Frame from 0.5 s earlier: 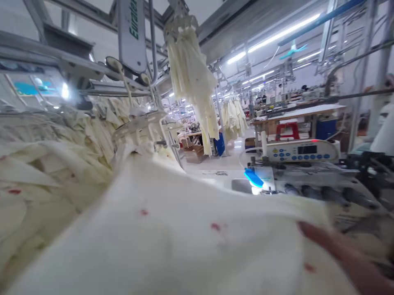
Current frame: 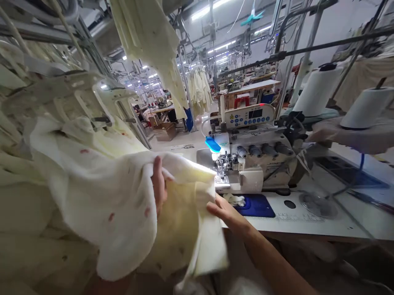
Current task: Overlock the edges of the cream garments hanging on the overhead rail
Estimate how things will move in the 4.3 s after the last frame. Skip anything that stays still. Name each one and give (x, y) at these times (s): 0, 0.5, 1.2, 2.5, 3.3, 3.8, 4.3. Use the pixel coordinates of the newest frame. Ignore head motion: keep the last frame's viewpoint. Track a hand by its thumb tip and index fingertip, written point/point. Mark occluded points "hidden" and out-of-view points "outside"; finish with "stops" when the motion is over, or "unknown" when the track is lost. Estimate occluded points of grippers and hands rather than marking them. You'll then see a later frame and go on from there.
cream garment with red print: (132, 205) (157, 196) (146, 188) (162, 176) (155, 187) (157, 186) (165, 181)
right hand: (206, 202)/(195, 193) (223, 197)/(220, 201) (220, 206)/(220, 213) (225, 198)/(227, 188) (236, 211)/(231, 221) (236, 203)/(233, 203) (232, 184)/(228, 182)

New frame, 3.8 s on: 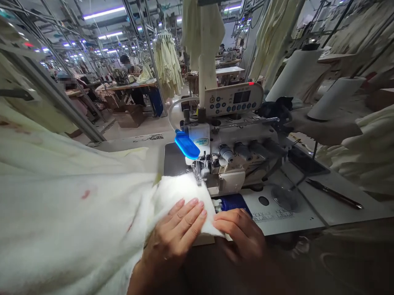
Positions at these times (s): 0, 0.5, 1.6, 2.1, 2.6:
cream garment with red print: (92, 217) (108, 204) hidden outside outside
left hand: (193, 227)/(206, 213) (179, 202)/(195, 184) unknown
right hand: (218, 227)/(214, 229) (212, 196)/(207, 192) unknown

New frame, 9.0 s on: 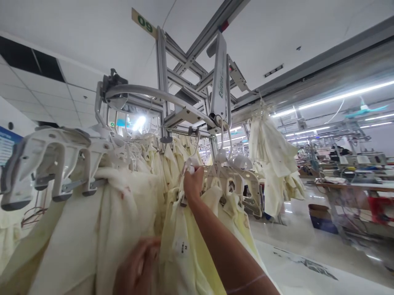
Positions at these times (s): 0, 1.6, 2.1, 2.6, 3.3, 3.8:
clip hanger with cream garments: (185, 221) (166, 211) (166, 211) (166, 211) (166, 211) hidden
cream garment with red print: (111, 225) (223, 276) outside outside outside outside
left hand: (159, 220)/(164, 212) (147, 257)/(149, 238) unknown
right hand: (188, 170)/(192, 167) (211, 211)/(213, 206) unknown

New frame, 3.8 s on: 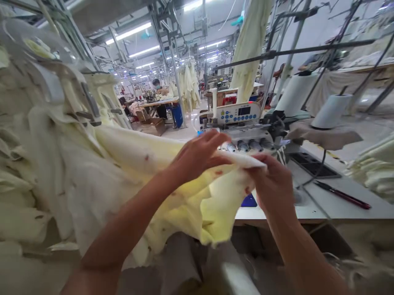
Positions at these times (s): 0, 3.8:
cream garment with red print: (166, 184) (140, 188)
left hand: (234, 161)/(230, 147) (175, 175)/(175, 174)
right hand: (246, 164)/(250, 163) (188, 177)/(192, 182)

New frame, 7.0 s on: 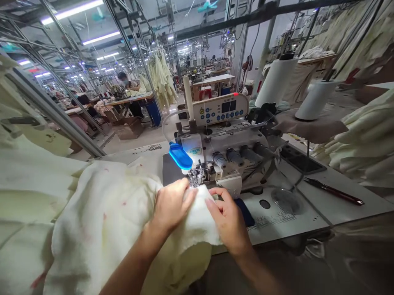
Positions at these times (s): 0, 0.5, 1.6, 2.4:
cream garment with red print: (117, 221) (118, 219) (115, 238) (112, 231)
left hand: (192, 188)/(185, 196) (186, 185)/(184, 192) (204, 264)/(209, 253) (188, 220)/(194, 205)
right hand: (208, 200)/(208, 197) (203, 196)/(203, 188) (219, 273)/(206, 271) (215, 222)/(207, 220)

